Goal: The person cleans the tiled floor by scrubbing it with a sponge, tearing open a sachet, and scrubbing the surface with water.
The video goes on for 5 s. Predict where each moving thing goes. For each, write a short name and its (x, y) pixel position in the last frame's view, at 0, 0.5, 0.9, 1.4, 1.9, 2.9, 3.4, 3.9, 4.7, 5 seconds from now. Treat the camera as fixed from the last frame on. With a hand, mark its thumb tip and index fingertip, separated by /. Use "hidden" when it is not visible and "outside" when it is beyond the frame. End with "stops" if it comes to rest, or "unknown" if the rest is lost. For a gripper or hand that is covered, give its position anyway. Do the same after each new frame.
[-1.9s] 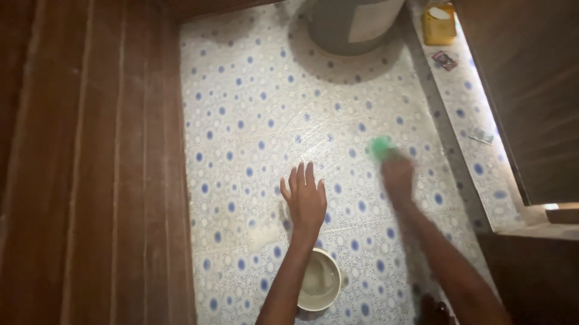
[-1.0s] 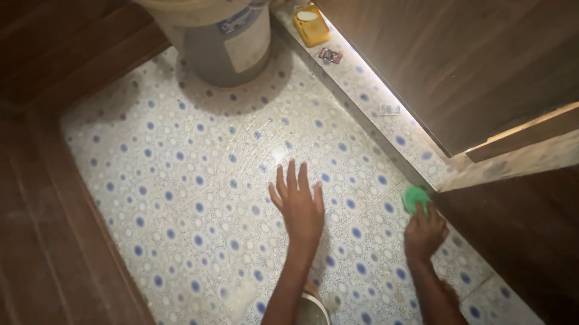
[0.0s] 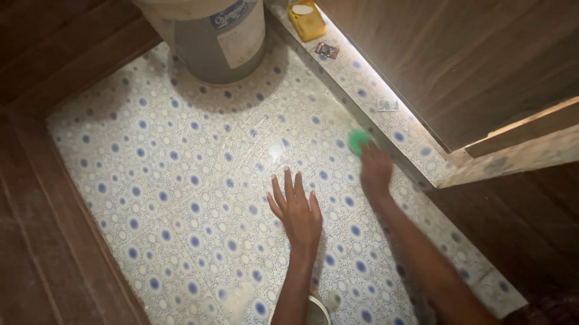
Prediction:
green scrubbing sponge: (361, 145) (378, 172) (378, 172) (378, 172) (391, 176) (291, 242) (307, 225) (323, 207) (356, 192) (405, 199)
small printed sachet with silver back: (388, 106) (388, 106) (370, 122) (329, 190) (316, 191) hidden hidden hidden hidden hidden
left hand: (311, 194)/(298, 174) (312, 194)/(300, 174) (311, 190)/(301, 173) (320, 190)/(322, 188) (316, 191)/(316, 189) (307, 195)/(308, 191) stops
right hand: (368, 156)/(363, 143) (370, 144)/(378, 139) (369, 130)/(370, 121) (340, 190)/(341, 181) (388, 189)/(391, 174) (323, 241)/(318, 232) (312, 230)/(309, 223) (324, 221)/(322, 213) (360, 197)/(358, 193) (403, 207)/(405, 192)

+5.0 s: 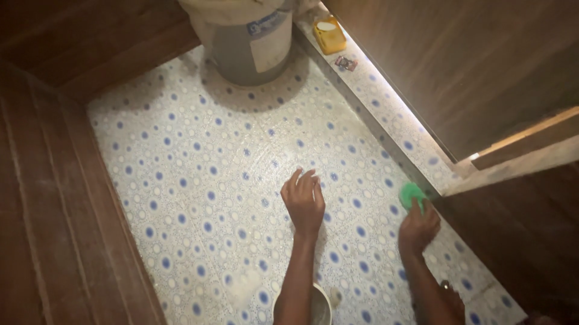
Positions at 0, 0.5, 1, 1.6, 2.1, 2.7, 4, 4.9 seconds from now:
green scrubbing sponge: (413, 199) (356, 123) (390, 177) (277, 213) (286, 180) (285, 174) (335, 147) (333, 177)
left hand: (316, 182)/(317, 177) (317, 176)/(317, 171) (314, 176)/(314, 171) (306, 180)/(308, 176) (306, 179)/(308, 173) (304, 175)/(306, 168) (306, 178)/(307, 174) (309, 186)/(309, 181)
right hand: (410, 209)/(413, 194) (360, 134)/(356, 119) (386, 192)/(391, 173) (292, 209)/(292, 201) (305, 203)/(302, 193) (301, 179)/(298, 176) (346, 157)/(340, 160) (329, 246)/(324, 239)

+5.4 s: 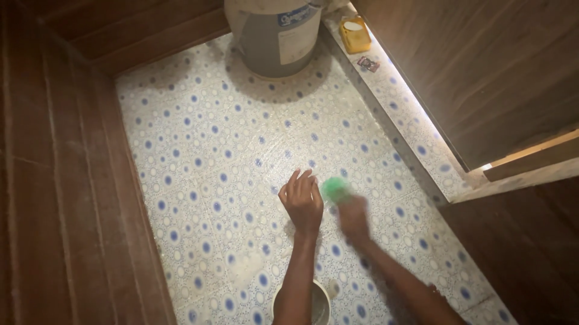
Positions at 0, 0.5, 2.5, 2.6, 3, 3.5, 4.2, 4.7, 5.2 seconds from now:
green scrubbing sponge: (337, 191) (363, 165) (306, 136) (354, 109) (271, 196) (403, 177) (343, 164) (289, 168) (253, 220)
small printed sachet with silver back: hidden hidden (300, 172) (300, 172) hidden hidden (235, 219) (228, 224) (224, 227)
left hand: (313, 182)/(313, 178) (310, 183)/(310, 179) (300, 177)/(298, 174) (299, 177)/(299, 174) (299, 177)/(299, 175) (302, 179)/(302, 178) (233, 221)/(235, 223) (228, 228)/(228, 227) (222, 230)/(222, 229)
right hand: (341, 205)/(340, 204) (358, 180)/(359, 169) (321, 151)/(312, 142) (350, 121)/(350, 114) (293, 189)/(290, 184) (397, 187)/(403, 170) (330, 175)/(334, 168) (293, 184)/(293, 183) (266, 224)/(263, 221)

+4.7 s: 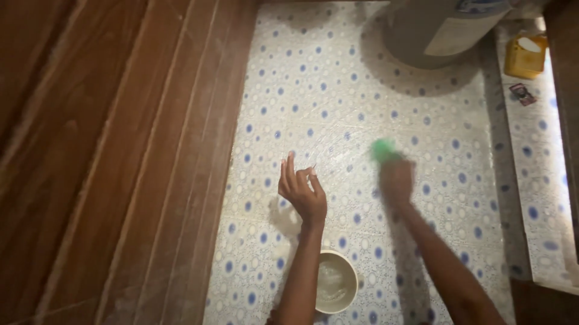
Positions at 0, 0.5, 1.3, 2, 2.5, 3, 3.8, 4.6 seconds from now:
green scrubbing sponge: (385, 153) (325, 180) (393, 130) (406, 158) (479, 210) (426, 176) (343, 177) (312, 167)
small printed sachet with silver back: (313, 168) (309, 168) (312, 164) (318, 164) (331, 167) (336, 169) (323, 163) (317, 162)
left hand: (312, 171)/(311, 171) (307, 170)/(306, 169) (310, 168)/(311, 169) (316, 166)/(317, 168) (330, 170)/(329, 169) (335, 172)/(335, 172) (319, 165)/(322, 165) (315, 166)/(316, 166)
right hand: (380, 168)/(379, 168) (336, 190)/(333, 186) (382, 140)/(389, 129) (398, 162)/(399, 163) (461, 210)/(478, 204) (415, 181)/(420, 173) (343, 189)/(338, 181) (322, 179)/(319, 174)

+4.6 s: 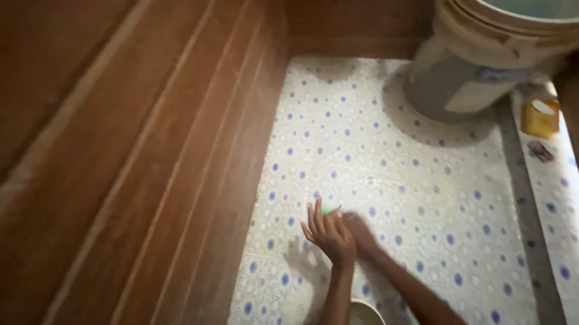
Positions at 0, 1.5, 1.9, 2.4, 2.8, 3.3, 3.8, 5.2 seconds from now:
green scrubbing sponge: (328, 211) (371, 209) (369, 209) (365, 213) (359, 216) (364, 214) (369, 213) (317, 198)
small printed sachet with silver back: (338, 209) (364, 228) (367, 240) (367, 240) (367, 240) (367, 237) (367, 235) (313, 229)
left hand: (336, 213)/(337, 214) (359, 221)/(360, 218) (401, 229)/(401, 227) (366, 227)/(365, 223) (366, 227)/(366, 222) (395, 223)/(398, 214) (363, 233)/(357, 222) (317, 243)/(308, 238)
right hand: (338, 224)/(335, 219) (366, 221)/(365, 223) (375, 222)/(374, 219) (372, 221)/(374, 214) (367, 224)/(368, 217) (373, 231)/(376, 228) (375, 223)/(376, 217) (327, 211)/(325, 208)

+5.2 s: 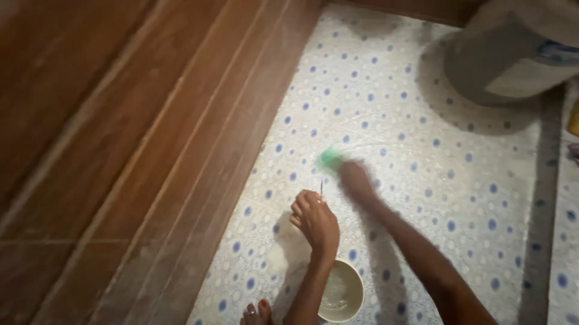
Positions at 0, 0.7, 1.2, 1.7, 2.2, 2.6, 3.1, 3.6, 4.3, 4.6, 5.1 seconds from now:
green scrubbing sponge: (332, 162) (330, 125) (305, 124) (286, 136) (263, 160) (253, 227) (272, 185) (258, 175) (286, 177) (309, 204) (309, 204)
small printed sachet with silver back: (321, 188) (319, 185) (260, 177) (244, 173) (254, 166) (259, 163) (253, 164) (252, 162) (274, 172) (300, 188) (312, 185)
left hand: (322, 201)/(314, 194) (314, 199)/(312, 197) (263, 191)/(260, 189) (249, 185)/(246, 186) (255, 179)/(252, 179) (257, 178)/(254, 178) (255, 176)/(251, 174) (251, 176)/(247, 175) (265, 177)/(263, 174) (287, 184)/(288, 180) (312, 189)/(306, 183)
right hand: (339, 176)/(337, 173) (332, 138)/(334, 126) (309, 124)/(316, 132) (290, 139)/(290, 142) (269, 175)/(264, 166) (259, 210)/(254, 203) (270, 194)/(267, 191) (262, 184)/(262, 182) (278, 194)/(275, 192) (306, 195)/(301, 183) (315, 194)/(312, 189)

